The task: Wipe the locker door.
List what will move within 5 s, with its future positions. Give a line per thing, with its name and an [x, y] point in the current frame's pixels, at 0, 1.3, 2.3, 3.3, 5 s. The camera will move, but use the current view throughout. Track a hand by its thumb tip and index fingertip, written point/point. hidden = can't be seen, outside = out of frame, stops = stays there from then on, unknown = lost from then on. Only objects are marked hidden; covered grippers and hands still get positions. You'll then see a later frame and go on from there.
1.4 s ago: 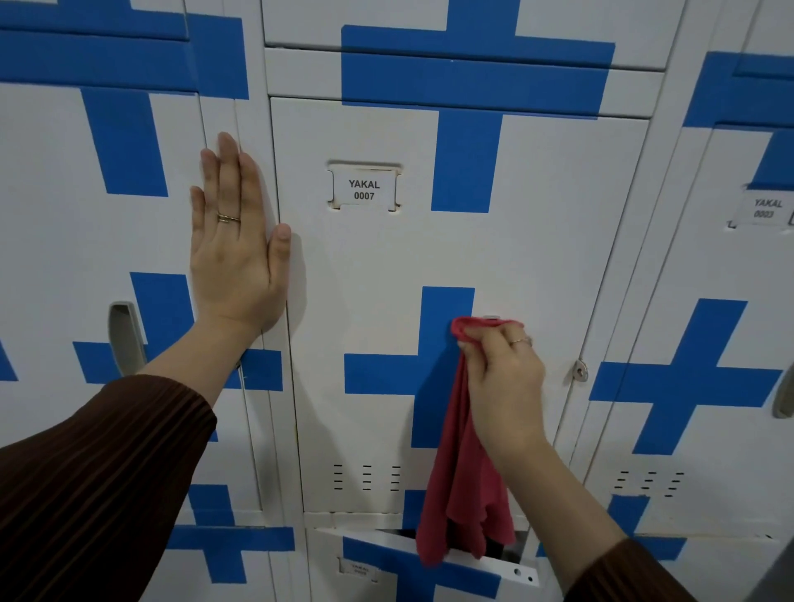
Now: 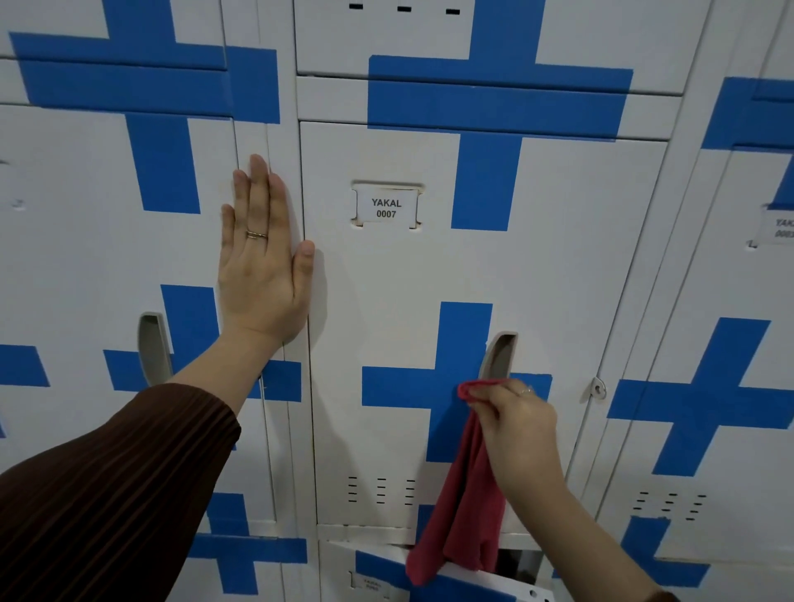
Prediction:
right hand: [475, 406]/[463, 392] [481, 395]/[474, 377] [485, 446]/[489, 426] [476, 417]/[466, 412] [489, 429]/[480, 412]

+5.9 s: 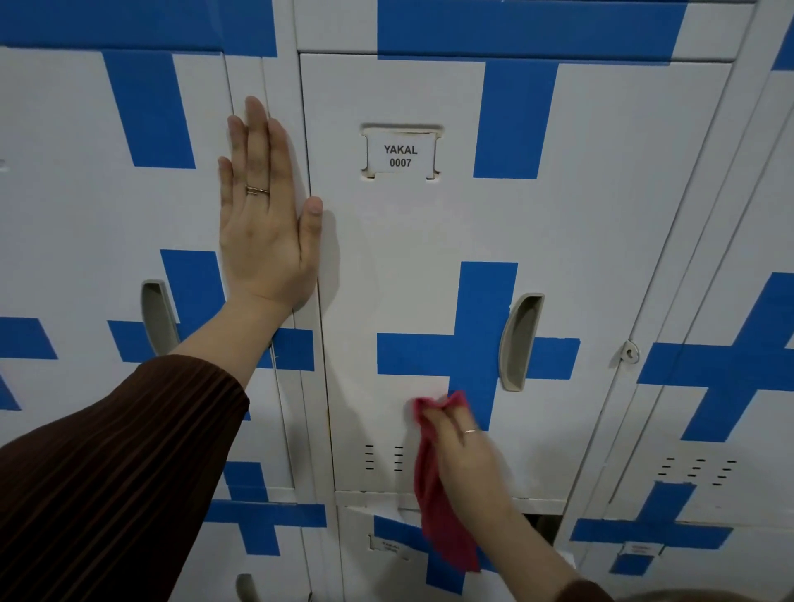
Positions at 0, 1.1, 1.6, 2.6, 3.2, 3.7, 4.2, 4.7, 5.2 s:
pink-red cleaning cloth: [434, 496] [500, 415] [533, 382] [505, 314] [395, 430] [496, 457] [500, 469] [507, 402] [356, 478]
right hand: [399, 433]/[402, 422] [499, 281]/[542, 242] [567, 200]/[621, 179] [533, 146]/[593, 112] [356, 335]/[346, 297] [524, 339]/[567, 312] [513, 373]/[542, 343] [500, 334]/[521, 262] [342, 475]/[358, 402]

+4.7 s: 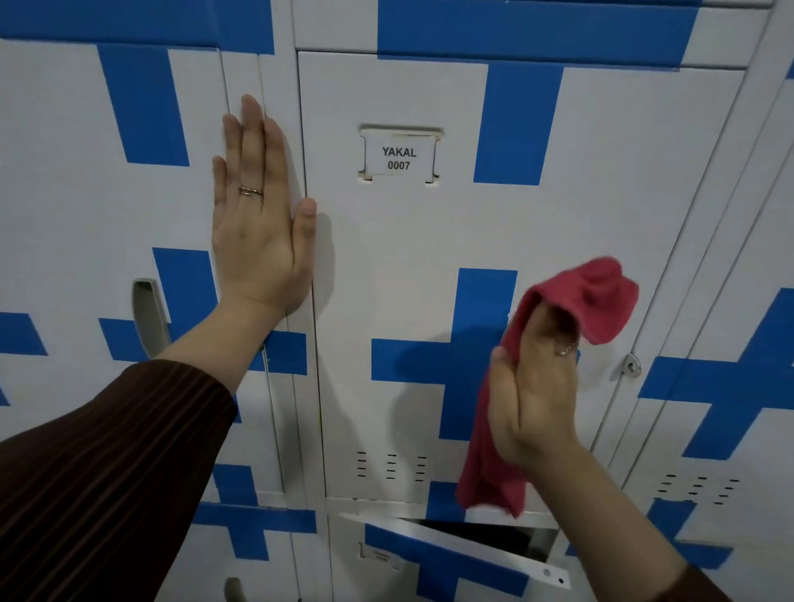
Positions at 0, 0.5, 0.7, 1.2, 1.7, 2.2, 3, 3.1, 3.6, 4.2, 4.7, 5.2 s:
pink-red cleaning cloth: [502, 416] [348, 486] [352, 491] [339, 508] [471, 541] [473, 437] [471, 392] [470, 415] [476, 457] [503, 426] [462, 495] [353, 517]
right hand: [497, 344]/[521, 272] [334, 482]/[352, 408] [355, 466]/[353, 399] [327, 561]/[337, 464] [480, 489]/[500, 466] [471, 374]/[544, 319] [492, 328]/[572, 289] [489, 350]/[558, 308] [483, 400]/[536, 348] [476, 369]/[545, 288] [449, 438]/[501, 397] [339, 513]/[351, 452]

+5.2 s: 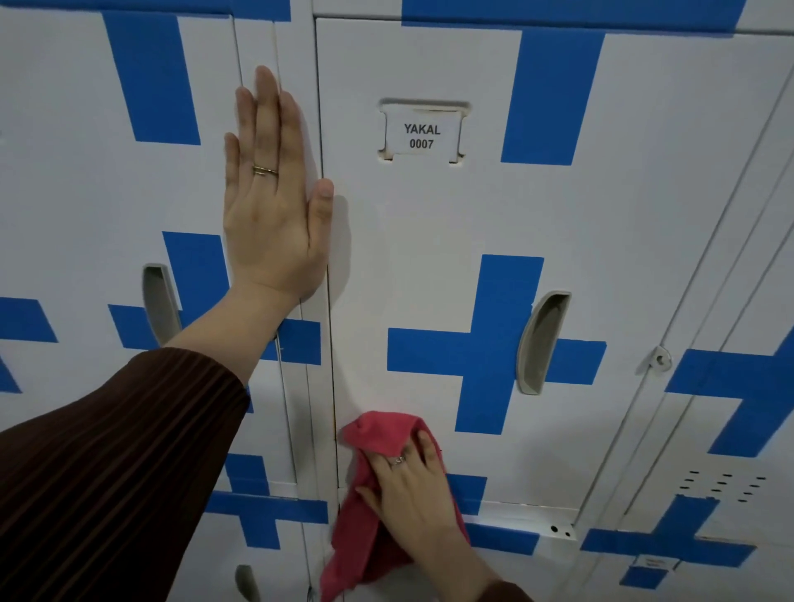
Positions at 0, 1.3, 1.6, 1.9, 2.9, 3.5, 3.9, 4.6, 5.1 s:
pink-red cleaning cloth: [366, 509] [391, 522] [515, 510] [489, 411] [481, 412] [462, 453] [484, 432] [502, 446] [499, 447]
right hand: [351, 504]/[364, 444] [387, 498]/[404, 465] [504, 452]/[533, 425] [504, 320]/[580, 284] [482, 326]/[565, 290] [473, 358]/[537, 322] [510, 320]/[535, 295] [513, 330]/[525, 320] [530, 311]/[531, 319]

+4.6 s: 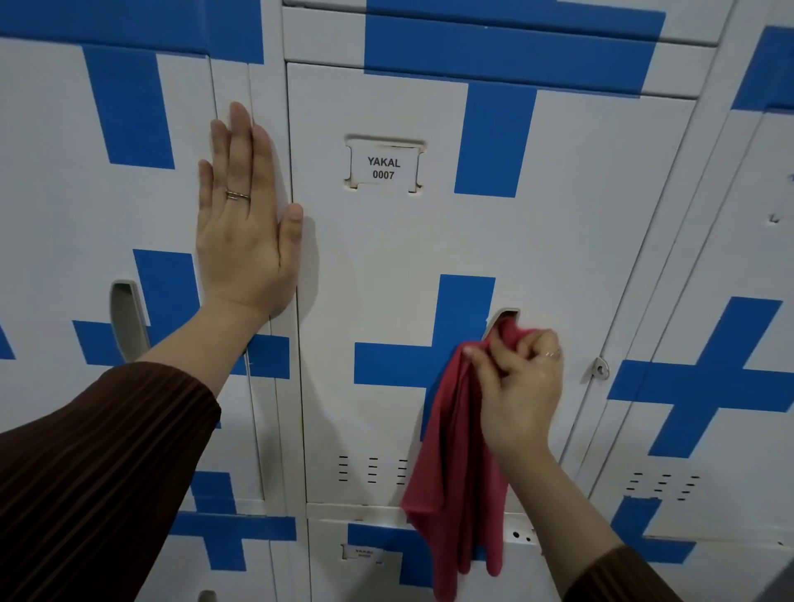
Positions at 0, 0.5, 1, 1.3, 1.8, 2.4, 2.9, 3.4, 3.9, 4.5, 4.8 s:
pink-red cleaning cloth: [462, 453] [459, 453] [482, 493] [488, 497] [488, 479] [486, 462] [559, 398] [561, 405] [565, 397] [575, 402] [573, 390]
left hand: [291, 188]/[247, 119] [290, 190]/[247, 119] [307, 213]/[264, 146] [465, 330]/[466, 307] [510, 348]/[493, 370] [490, 282]/[492, 306] [473, 273]/[468, 291] [525, 340]/[505, 319] [520, 309]/[511, 311] [539, 329]/[517, 319] [524, 324]/[511, 340]
right hand: [472, 343]/[483, 334] [486, 325]/[488, 333] [504, 384]/[490, 381] [495, 368]/[490, 360] [529, 364]/[525, 357] [543, 440]/[544, 445] [638, 333]/[641, 299] [603, 331]/[615, 299] [598, 318]/[621, 287] [578, 308]/[636, 277] [561, 294]/[658, 257]

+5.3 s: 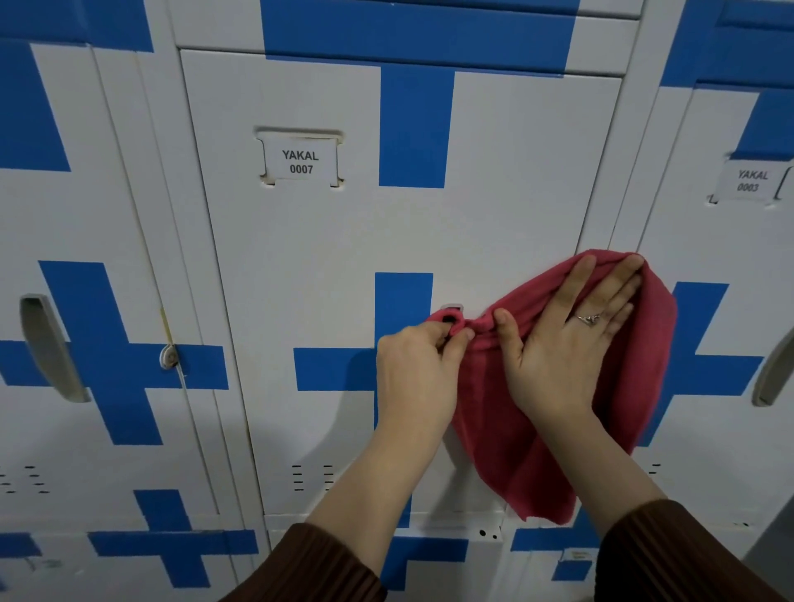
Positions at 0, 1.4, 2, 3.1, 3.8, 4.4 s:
pink-red cleaning cloth: [521, 387] [523, 378] [518, 382] [523, 383] [522, 381] [537, 356]
left hand: [468, 319]/[462, 324] [471, 336]/[461, 347] [468, 320]/[463, 335] [468, 320]/[460, 330] [466, 331]/[458, 350] [468, 316]/[459, 315]
right hand: [502, 293]/[596, 252] [486, 295]/[568, 228] [487, 297]/[567, 230] [484, 304]/[561, 230] [485, 304]/[552, 230] [569, 256]/[602, 208]

